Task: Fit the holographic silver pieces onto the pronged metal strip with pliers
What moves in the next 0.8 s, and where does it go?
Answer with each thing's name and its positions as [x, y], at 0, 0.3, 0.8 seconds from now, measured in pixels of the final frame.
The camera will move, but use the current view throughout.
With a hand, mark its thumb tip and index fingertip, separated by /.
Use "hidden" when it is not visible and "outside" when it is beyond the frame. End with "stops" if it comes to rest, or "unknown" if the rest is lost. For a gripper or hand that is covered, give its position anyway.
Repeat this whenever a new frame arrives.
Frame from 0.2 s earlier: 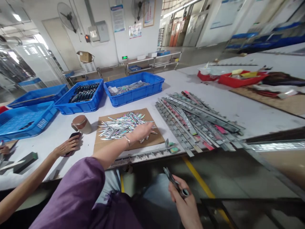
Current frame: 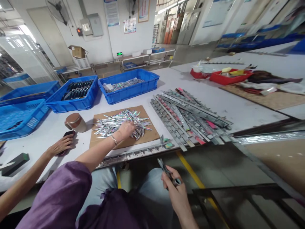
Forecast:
metal pliers: [169, 173] [165, 165] [161, 162]
holographic silver piece: hidden [144, 132] [151, 139]
left hand: [131, 127]/[133, 129] [147, 135]/[146, 136] [154, 141]/[153, 143]
right hand: [164, 172]/[164, 167] [163, 161]/[162, 159] [162, 163]/[155, 158]

